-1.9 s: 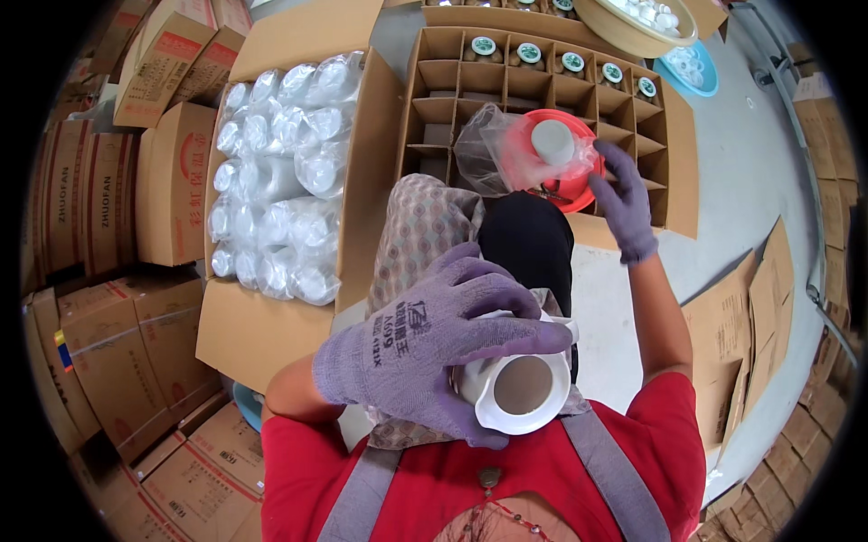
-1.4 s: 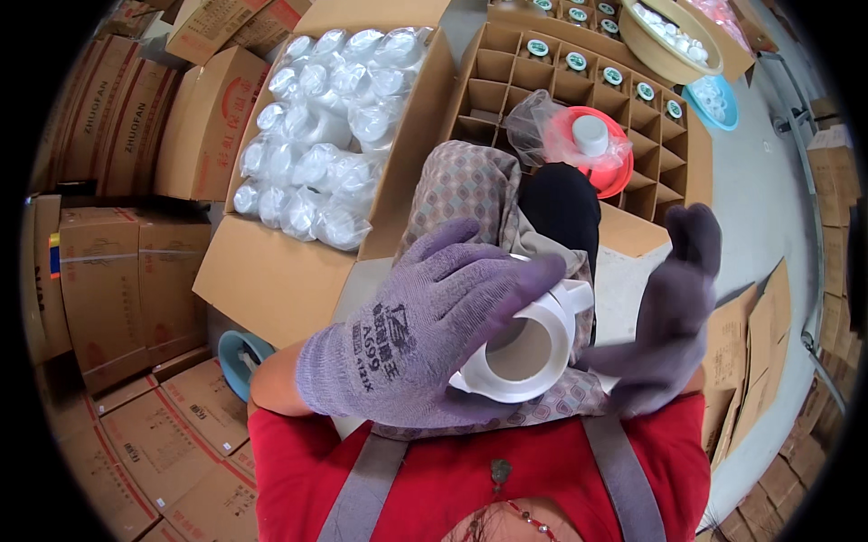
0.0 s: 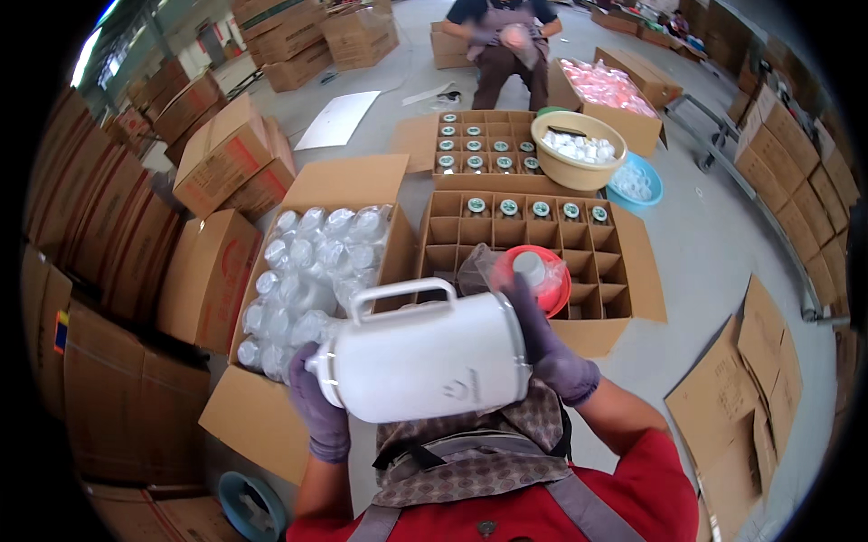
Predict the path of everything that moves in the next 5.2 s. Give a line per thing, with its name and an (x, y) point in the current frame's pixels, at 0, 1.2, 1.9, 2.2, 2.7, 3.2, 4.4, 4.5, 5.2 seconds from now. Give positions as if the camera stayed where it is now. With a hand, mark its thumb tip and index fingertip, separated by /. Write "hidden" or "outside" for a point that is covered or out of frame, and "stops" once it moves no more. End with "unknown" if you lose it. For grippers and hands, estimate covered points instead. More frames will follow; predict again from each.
white thermos jug: (427, 358) (460, 386) (460, 386) (460, 386) (460, 386) (460, 386) (526, 433) (527, 436) (539, 464)
grey round thermos base: (515, 346) (585, 288) (552, 292) stops
silver glass thermos liner: (476, 209) (476, 209) (476, 209) (480, 211) (486, 175) (543, 243) hidden hidden hidden
left hand: (315, 369)/(314, 348) (481, 344)/(481, 305) (502, 300)/(506, 293) (481, 294)/(488, 287) (497, 264)/(459, 200) (557, 309)/(496, 234) (524, 409)/(523, 393) (528, 411)/(526, 396) (528, 442)/(528, 414)
right hand: (533, 375)/(513, 278) (614, 273)/(589, 264) (502, 212)/(505, 205) (475, 219)/(471, 206) (511, 172)/(497, 146) (606, 257)/(599, 220) (560, 434)/(540, 405) (559, 437)/(541, 407) (575, 449)/(562, 416)

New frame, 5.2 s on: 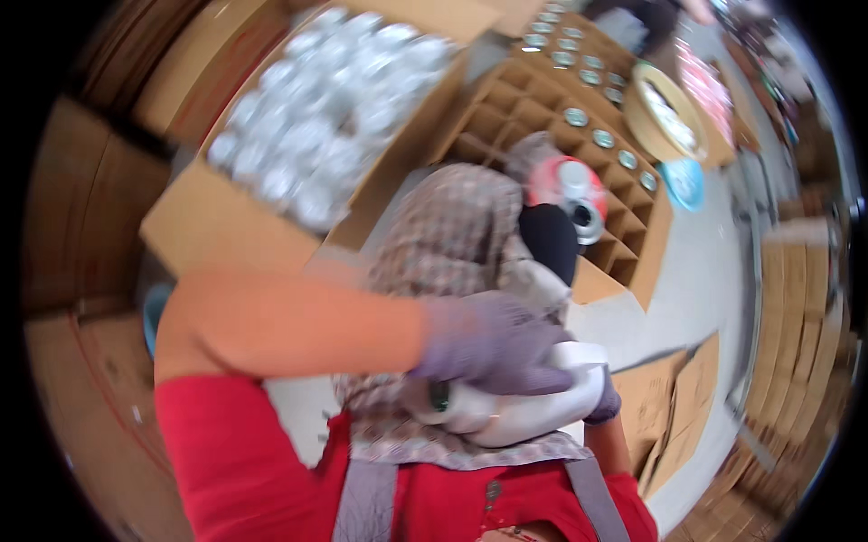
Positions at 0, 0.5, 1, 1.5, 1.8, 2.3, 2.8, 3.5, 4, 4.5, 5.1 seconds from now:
white thermos jug: (522, 400) (506, 323) (532, 274) (542, 306) (526, 324) (505, 338) (498, 335) (523, 311) (528, 308) (516, 298) (493, 273)
grey round thermos base: (585, 221) (585, 221) (635, 246) (630, 315) (614, 334) (589, 352) (561, 351) (594, 296) hidden hidden (546, 252)
small metal hand tool: (568, 219) (568, 219) (568, 219) (568, 219) (568, 219) (568, 219) (568, 219) (568, 219) (568, 219) (568, 219) (613, 228)
left hand: (562, 388)/(554, 348) (475, 344)/(529, 324) (529, 268)/(522, 253) (521, 313)/(514, 291) (515, 308)/(525, 285) (522, 302)/(522, 288) (488, 323)/(500, 292) (503, 339)/(513, 310) (521, 333)/(523, 311) (507, 304)/(498, 279) (488, 221)/(490, 216)
right hand: (549, 394)/(549, 353) (587, 298)/(591, 283) (635, 268)/(635, 259) (593, 378)/(634, 275) (572, 401)/(610, 294) (575, 409)/(562, 382) (553, 347)/(553, 289) (565, 340)/(591, 274) (554, 265)/(551, 238) (561, 253)/(555, 227) (599, 236)/(596, 230)

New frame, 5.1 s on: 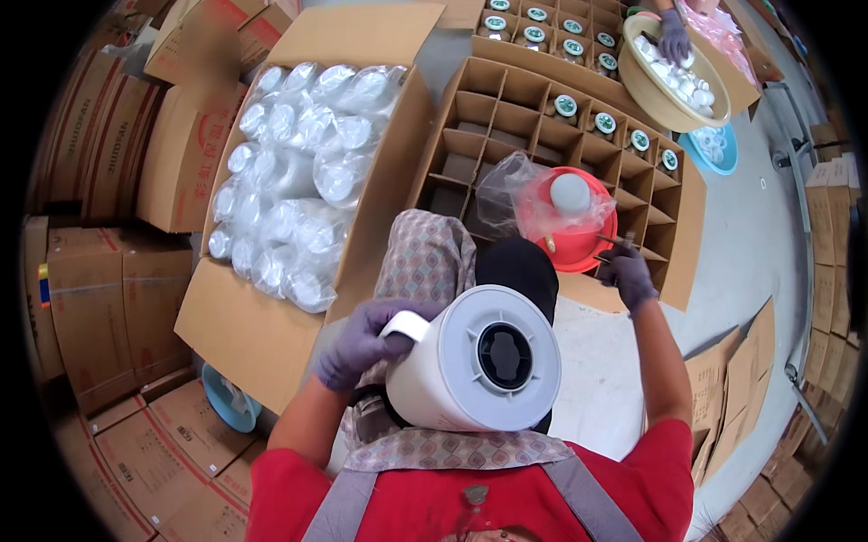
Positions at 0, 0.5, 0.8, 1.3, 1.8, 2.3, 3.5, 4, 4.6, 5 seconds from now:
white thermos jug: (461, 363) (459, 418) (455, 413) (433, 309) (424, 254) (435, 249) (437, 288) (449, 294) (416, 246) (424, 223)
grey round thermos base: (499, 358) (497, 447) (506, 439) (456, 257) (419, 236) hidden hidden hidden hidden hidden
grey thermos cup lid: (570, 194) (570, 194) (570, 194) (570, 194) (570, 194) (570, 194) (570, 194) (570, 194) (572, 177) (612, 202)
small metal hand tool: (627, 245) (511, 476) (515, 494) (583, 251) (564, 225) stops
white thermos stopper: hidden hidden hidden hidden hidden (672, 70) (511, 453) (539, 454) (500, 271) (518, 226)
left hand: (416, 351)/(438, 318) (443, 388)/(479, 367) (429, 403)/(456, 379) (379, 294)/(396, 295) (394, 223)/(406, 228) (392, 214)/(408, 216) (377, 353)/(417, 327) (406, 380)/(438, 342) (388, 303)/(430, 280) (397, 264)/(437, 243)
right hand: (610, 260)/(606, 252) (540, 478)/(525, 478) (510, 484)/(518, 468) (580, 252)/(584, 247) (666, 74)/(659, 56) (671, 72)/(672, 62) (503, 468)/(513, 470) (527, 476)/(547, 419) (564, 193)/(584, 157) (596, 235)/(644, 178)

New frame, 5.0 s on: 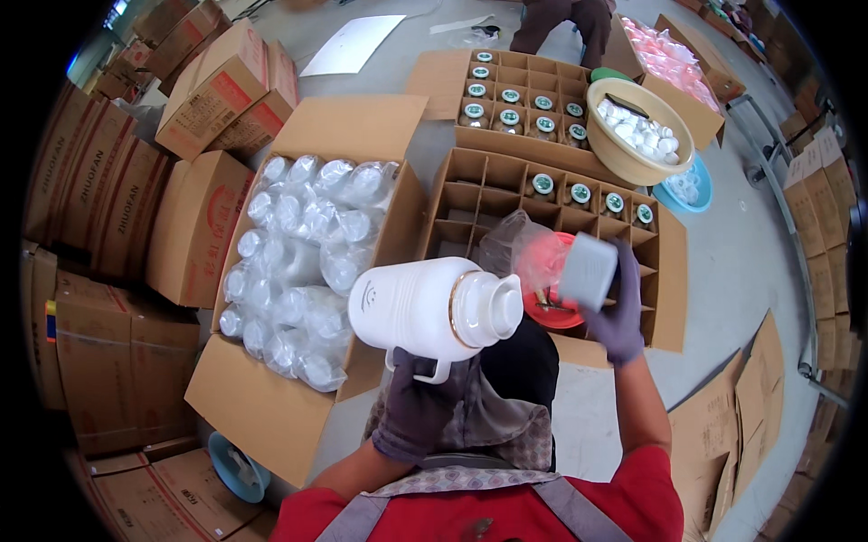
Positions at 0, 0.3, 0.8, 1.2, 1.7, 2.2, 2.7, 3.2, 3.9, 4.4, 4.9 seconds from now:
white thermos jug: (423, 309) (409, 331) (477, 403) (489, 422) (489, 422) (489, 422) (555, 409) (504, 336) hidden hidden hidden
grey thermos cup lid: (587, 271) (517, 344) (494, 320) (489, 343) (489, 343) (489, 343) (593, 370) (519, 253) hidden hidden hidden
clear plastic bag: (515, 251) (515, 251) (520, 247) (521, 270) (530, 286) (469, 387) (573, 382) (527, 303) hidden hidden hidden
left hand: (402, 346)/(436, 326) (431, 411)/(446, 373) (423, 413)/(455, 406) (415, 353)/(398, 320) (446, 330)/(453, 322) (431, 496)/(439, 487) (520, 492)/(517, 435) (448, 448)/(435, 409) (403, 413)/(397, 387) (386, 385)/(381, 355) (363, 352)/(353, 325)
right hand: (573, 304)/(610, 245) (526, 382)/(545, 323) (501, 287)/(499, 272) (512, 263)/(519, 262) (544, 367)/(543, 361) (520, 485)/(520, 475) (583, 437)/(572, 441) (510, 356)/(512, 330) (351, 249)/(353, 244) (355, 207)/(361, 207) (338, 202)/(339, 205)

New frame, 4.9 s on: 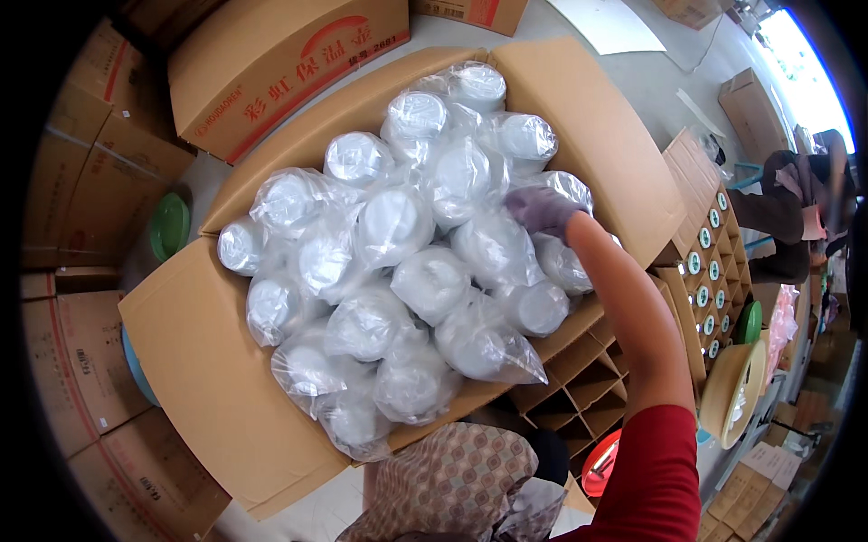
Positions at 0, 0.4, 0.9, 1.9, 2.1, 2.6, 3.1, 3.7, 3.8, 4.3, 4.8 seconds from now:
white thermos jug: hidden (501, 217) (580, 496) outside outside outside outside outside outside outside outside
grey thermos cup lid: hidden hidden (693, 487) outside outside outside (622, 491) stops
clear plastic bag: hidden hidden (648, 540) (608, 493) stops
left hand: (466, 508)/(474, 475) (454, 493)/(456, 453) (482, 538)/(507, 510) outside/(602, 518) outside/(607, 539) outside outside outside outside outside outside
right hand: (512, 209)/(503, 206) (510, 212)/(504, 210) outside (635, 501)/(648, 498) outside outside (610, 494)/(635, 490) outside outside outside outside

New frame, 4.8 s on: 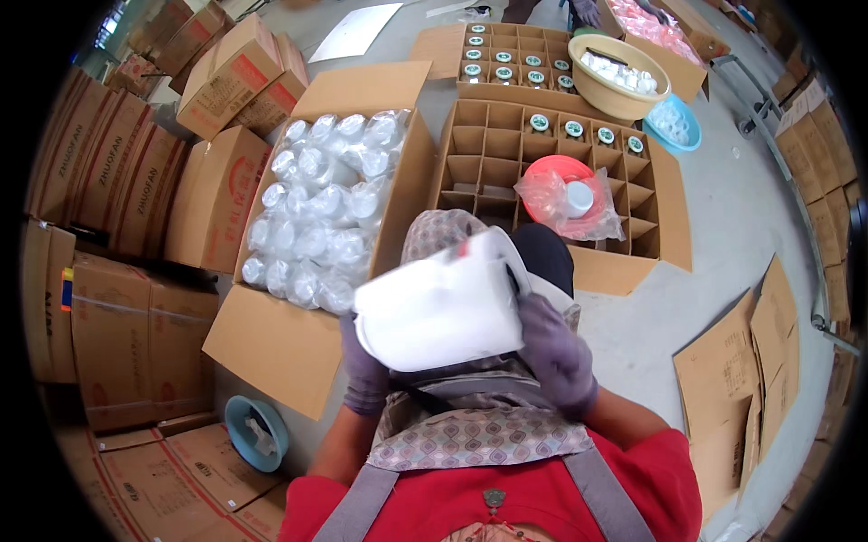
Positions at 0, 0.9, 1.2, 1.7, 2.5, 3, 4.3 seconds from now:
white thermos jug: (437, 309) (471, 329) (445, 350) (472, 337) stops
grey round thermos base: (513, 271) (564, 323) (628, 248) (586, 229) (571, 178) stops
silver glass thermos liner: (538, 125) (538, 125) (538, 125) (538, 125) (538, 125) (538, 111) (589, 218)
left hand: (382, 322)/(370, 304) (400, 317)/(394, 303) (376, 303)/(379, 278) (546, 281)/(583, 272) (501, 240)/(522, 241) (507, 223)/(515, 210) (551, 182)/(554, 116)
right hand: (532, 353)/(522, 339) (543, 382)/(548, 306) (590, 330)/(649, 201) (629, 256)/(583, 181) (557, 135)/(560, 127) (547, 118)/(544, 89) (636, 258)/(650, 171)

